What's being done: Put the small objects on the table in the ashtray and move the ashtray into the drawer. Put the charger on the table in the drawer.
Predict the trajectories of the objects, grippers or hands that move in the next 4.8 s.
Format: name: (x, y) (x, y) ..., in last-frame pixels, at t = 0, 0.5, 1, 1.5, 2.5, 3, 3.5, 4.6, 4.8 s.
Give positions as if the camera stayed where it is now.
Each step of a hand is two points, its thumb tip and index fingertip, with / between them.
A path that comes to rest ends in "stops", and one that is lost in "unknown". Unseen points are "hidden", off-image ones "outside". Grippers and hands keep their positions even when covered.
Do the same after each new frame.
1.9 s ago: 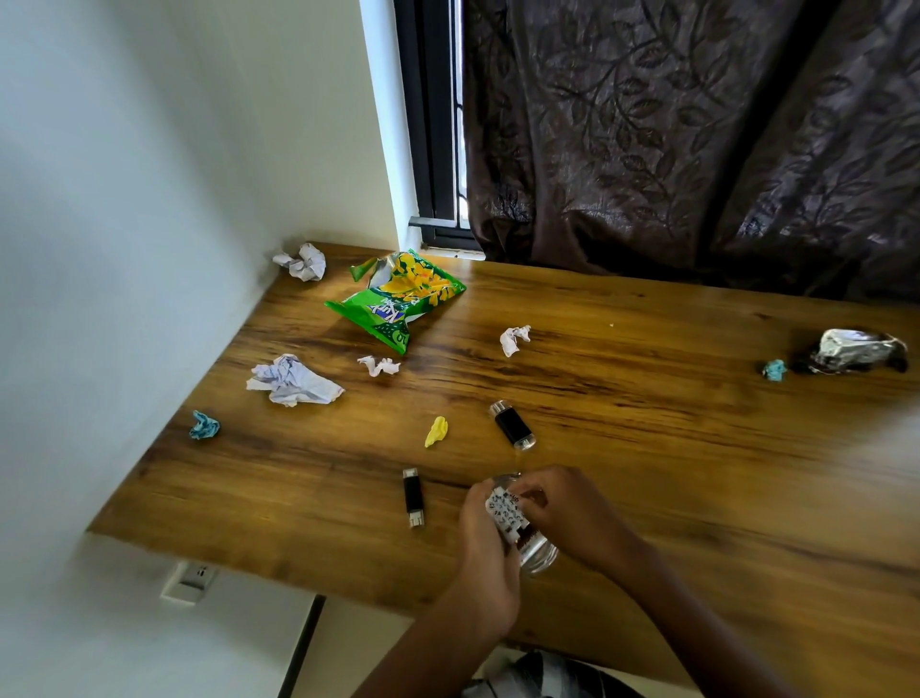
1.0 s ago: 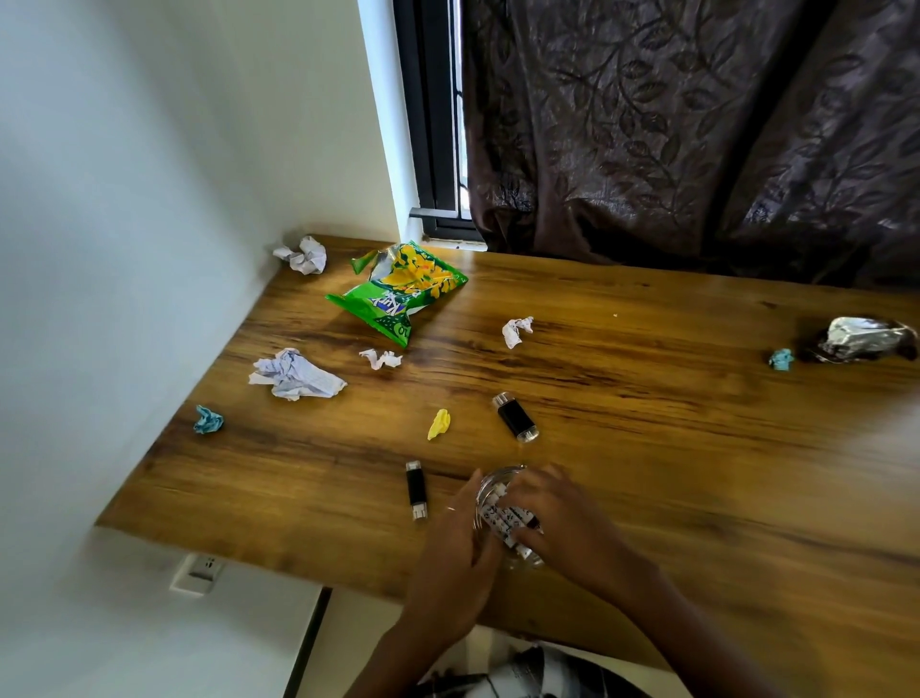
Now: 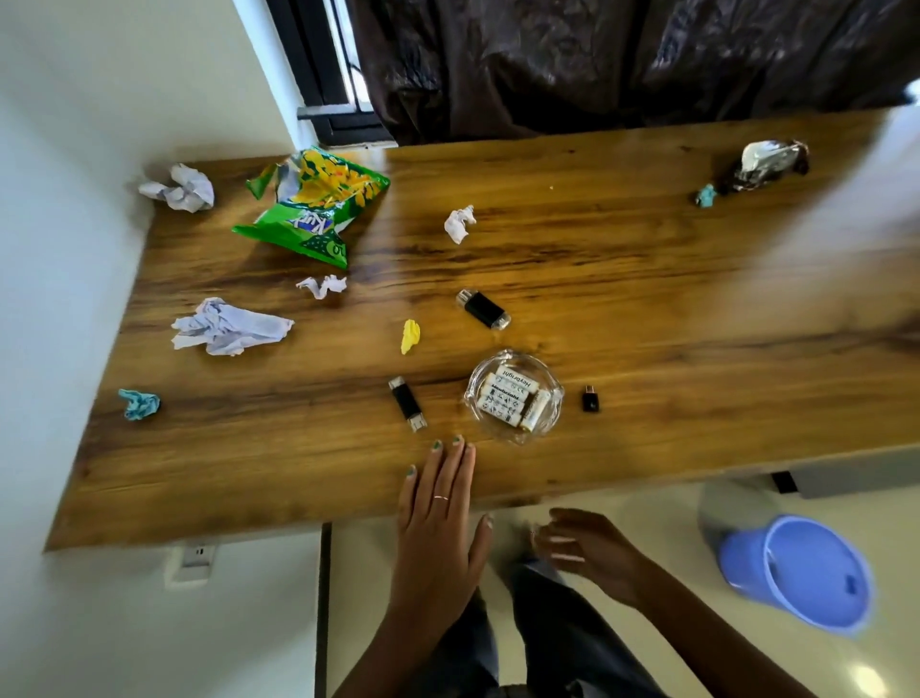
bunch of white batteries: (510, 397) (510, 397) (510, 397) (510, 397) (537, 492) (621, 596) (622, 600) (644, 598) (644, 598)
clear glass ashtray: (513, 394) (513, 394) (513, 394) (513, 394) (537, 489) (626, 590) (628, 592) (644, 590) (644, 590)
wooden desk drawer: hidden (438, 520) (442, 612) stops
small black adapter: (591, 400) (591, 400) (591, 400) (591, 400) (591, 400) (591, 400) (591, 400) (590, 398) (527, 463)
left hand: (488, 516)/(467, 448) (493, 512)/(466, 450) (531, 590)/(490, 512) (539, 646)/(488, 580) (530, 646)/(494, 580) (530, 649)/(521, 600) (528, 649)/(522, 609) (513, 553)/(520, 530) (496, 522)/(529, 518)
right hand: (552, 530)/(544, 524) (557, 536)/(555, 505) (608, 689)/(601, 692) (617, 671)/(584, 658) (519, 560)/(527, 424) (620, 664)/(608, 546) (619, 647)/(603, 550) (594, 406)/(582, 372) (521, 473)/(511, 426)

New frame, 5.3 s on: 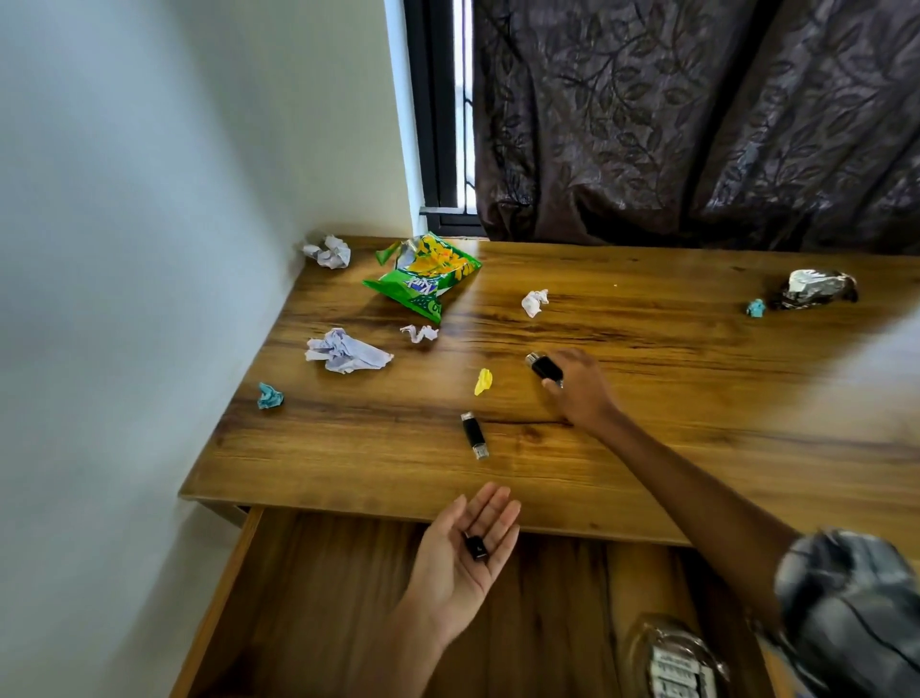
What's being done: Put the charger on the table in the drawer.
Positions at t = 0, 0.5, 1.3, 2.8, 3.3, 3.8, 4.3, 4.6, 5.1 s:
small black adapter: (476, 547) (468, 527) hidden hidden hidden (525, 676) outside outside hidden
wide black USB adapter: (545, 368) (489, 462) (473, 606) (488, 685) (489, 694) (489, 694) (489, 679) (492, 685) (497, 688)
slim black USB adapter: (474, 435) (474, 435) (488, 457) (503, 679) (504, 682) (504, 682) (504, 682) (506, 685) (508, 690)
left hand: (469, 501)/(502, 494) (450, 478)/(489, 477) (472, 586)/(489, 578) (469, 656)/(474, 631) (487, 606)/(511, 614) (475, 618)/(488, 604) (471, 636)/(485, 618) (472, 636)/(486, 620) (480, 628)/(486, 610)
right hand: (548, 379)/(549, 355) (489, 488)/(494, 451) (495, 465)/(474, 446) (505, 662)/(507, 656) (499, 648)/(501, 627) (523, 664)/(521, 655) (523, 646)/(509, 630) (519, 656)/(498, 640) (511, 657)/(496, 634)

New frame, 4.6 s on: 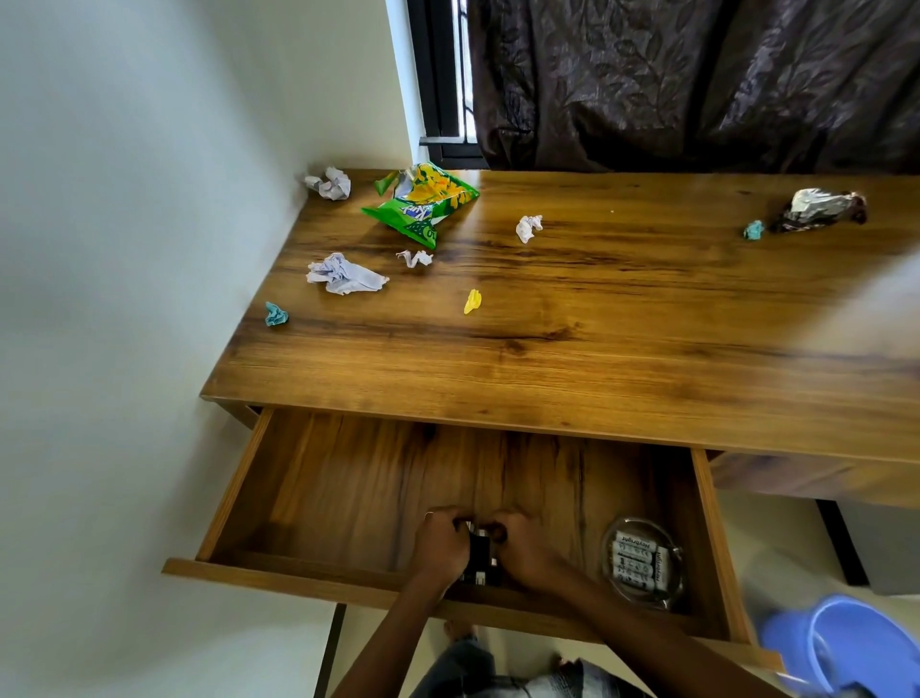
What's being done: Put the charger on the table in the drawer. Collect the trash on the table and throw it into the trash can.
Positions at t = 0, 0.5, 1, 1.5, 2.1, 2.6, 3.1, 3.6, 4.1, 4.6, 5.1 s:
wooden desk drawer: (473, 525) (473, 525) (468, 527) (471, 494) (478, 457) (477, 447) (459, 449) (459, 449) hidden hidden hidden
green snack bag: (423, 203) (423, 203) (423, 203) (423, 203) (423, 203) (423, 203) (423, 203) (423, 203) (423, 203) (411, 181) (313, 251)
left hand: (456, 518)/(471, 508) (463, 510)/(470, 499) (499, 577)/(494, 540) (516, 528)/(487, 472) (522, 490)/(498, 414) (502, 460)/(504, 411) (512, 445)/(508, 410) (473, 377)/(467, 348) (436, 304)/(426, 275) (431, 296)/(430, 274) (315, 240)/(316, 247)
right hand: (497, 536)/(481, 524) (489, 534)/(478, 517) (491, 626)/(503, 569) (495, 558)/(508, 475) (514, 489)/(540, 416) (551, 458)/(541, 409) (523, 429)/(533, 412) (510, 381)/(519, 361) (429, 234)/(437, 210) (400, 211)/(404, 194) (301, 275)/(305, 280)

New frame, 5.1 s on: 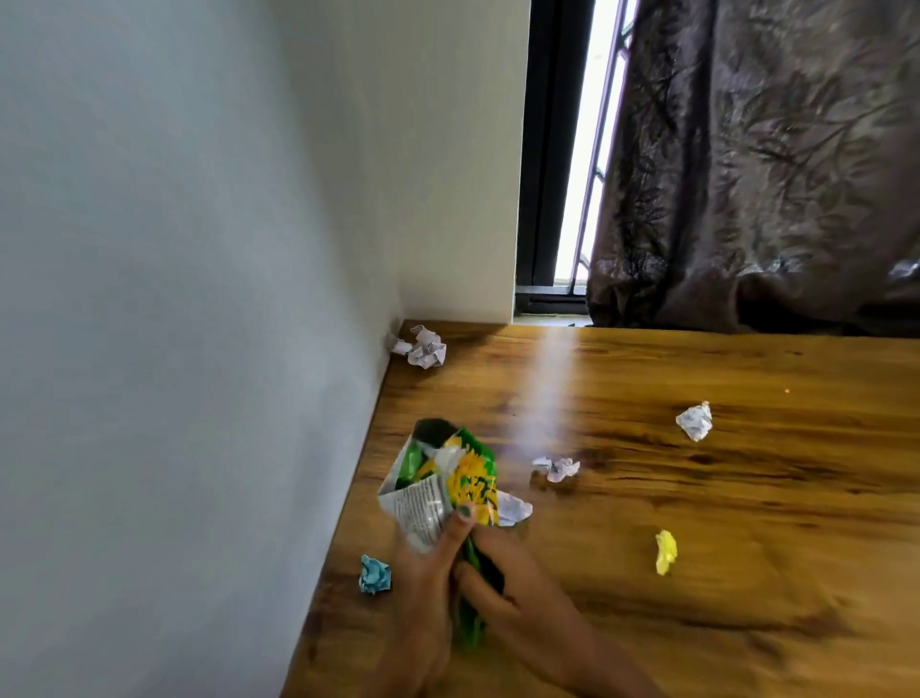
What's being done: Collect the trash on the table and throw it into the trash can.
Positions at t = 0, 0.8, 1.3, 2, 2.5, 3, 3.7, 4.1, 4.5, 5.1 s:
green snack bag: (448, 496) (388, 513) (420, 479) (397, 472) (425, 479) (570, 529) outside outside outside outside
large crumpled white paper: (512, 508) (480, 448) (446, 519) (429, 506) (451, 506) (623, 582) hidden hidden hidden hidden
crumpled white paper ball: (423, 348) (423, 348) (423, 348) (413, 358) (479, 367) (618, 464) outside outside outside outside
left hand: (474, 507)/(443, 479) (391, 496)/(365, 494) (429, 469)/(414, 454) (396, 487)/(386, 470) (419, 466)/(403, 453) (610, 520)/(618, 500) outside outside outside outside
right hand: (449, 559)/(447, 558) (499, 467)/(504, 431) (449, 504)/(423, 502) (414, 378)/(406, 350) (467, 371)/(469, 359) (614, 479)/(602, 449) outside outside outside outside

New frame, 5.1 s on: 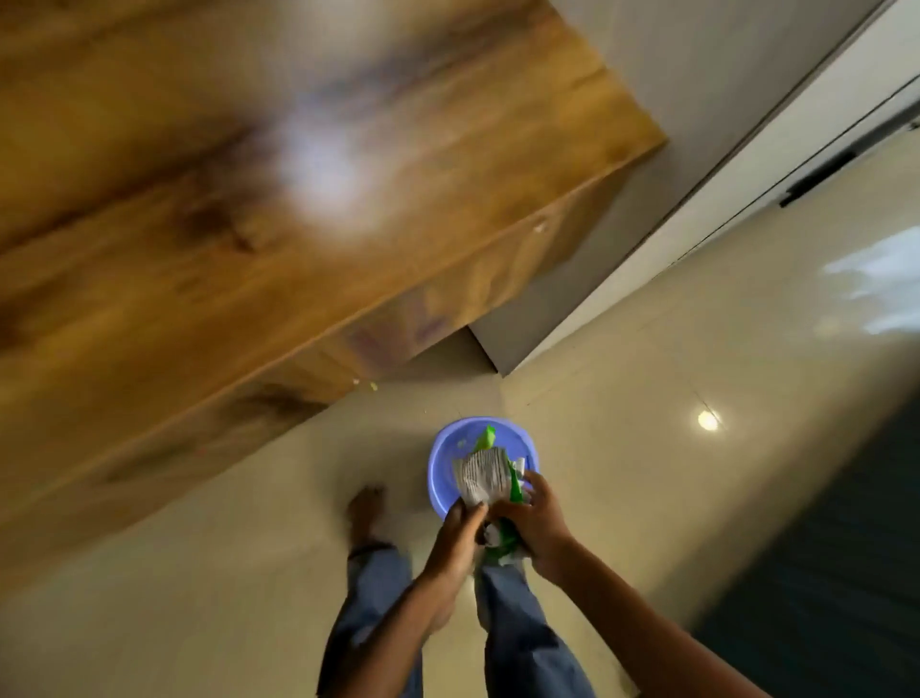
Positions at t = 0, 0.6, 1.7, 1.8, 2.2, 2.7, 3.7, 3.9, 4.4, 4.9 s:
crumpled white paper ball: (470, 489) (506, 468) hidden hidden hidden hidden hidden hidden hidden hidden
left hand: (485, 507)/(494, 502) (467, 504)/(454, 496) (239, 539)/(174, 455) outside outside outside outside outside outside outside
right hand: (492, 514)/(506, 481) (479, 477)/(510, 465) (267, 462)/(210, 408) (90, 446)/outside outside outside outside outside outside outside

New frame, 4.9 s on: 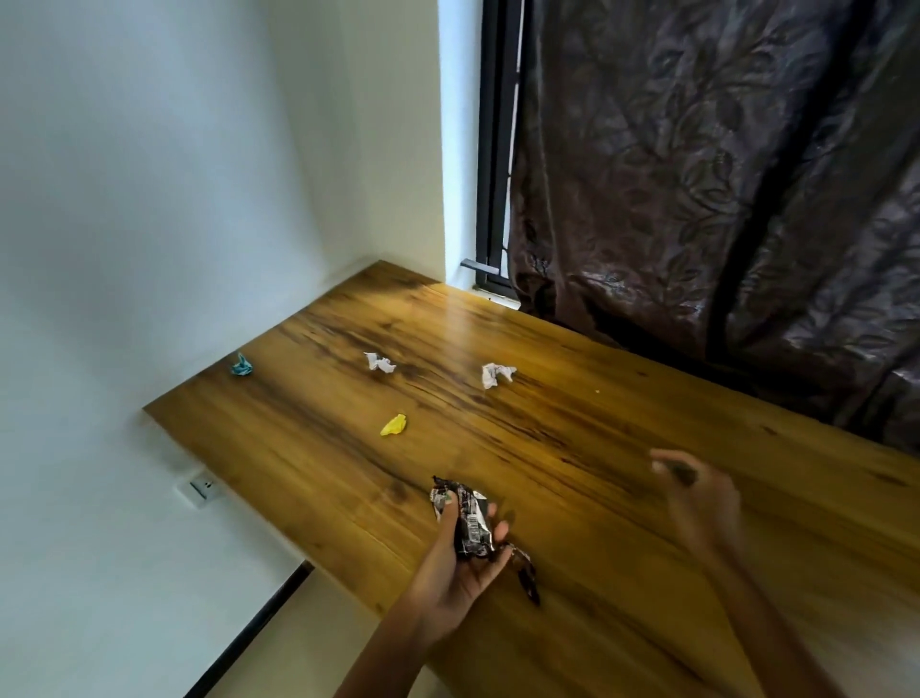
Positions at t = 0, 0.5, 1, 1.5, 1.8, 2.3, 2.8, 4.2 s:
silver and brown foil wrapper: (466, 520) (374, 470) (341, 455) (410, 419) (434, 426) (448, 428) (430, 435) (227, 420)
small teal paper wad: (606, 483) (481, 484) (369, 484) (436, 455) (453, 465) (459, 466) (446, 472) (267, 443)
small crumpled white paper: (497, 374) (497, 374) (495, 373) (442, 414) (462, 425) (475, 429) (462, 435) (257, 409)
yellow paper scrap: (394, 425) (394, 425) (394, 425) (394, 425) (394, 425) (394, 425) (394, 425) (375, 346)
left hand: (456, 500)/(498, 512) (384, 467)/(412, 469) (349, 449)/(368, 440) (423, 403)/(448, 414) (459, 415)/(473, 413) (476, 420)/(486, 418) (459, 425)/(471, 422) (240, 401)/(256, 393)
right hand: (663, 463)/(655, 454) (369, 488)/(379, 483) (460, 386)/(473, 356) (421, 399)/(422, 381) (536, 390)/(532, 388) (600, 386)/(601, 391) (513, 401)/(507, 407) (373, 346)/(369, 338)

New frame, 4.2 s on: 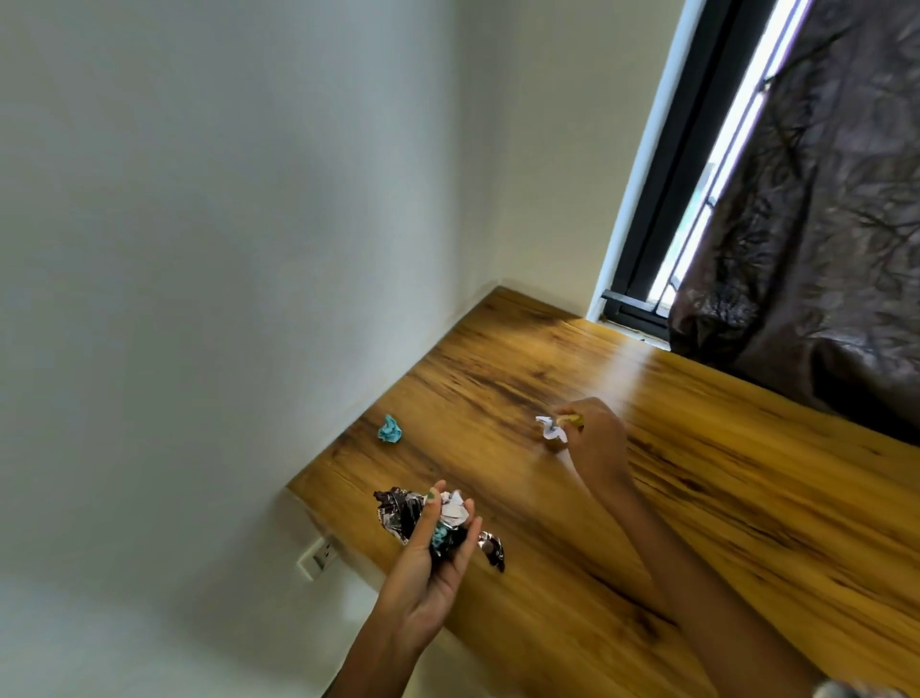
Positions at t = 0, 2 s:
silver and brown foil wrapper: (411, 518) (399, 495)
small crumpled white paper: (453, 508) (440, 478)
yellow paper scrap: (571, 419) (440, 512)
twisted white paper scrap: (551, 427) (448, 490)
left hand: (439, 502)/(455, 489) (510, 479)/(511, 466)
right hand: (570, 419)/(561, 407) (456, 465)/(462, 426)

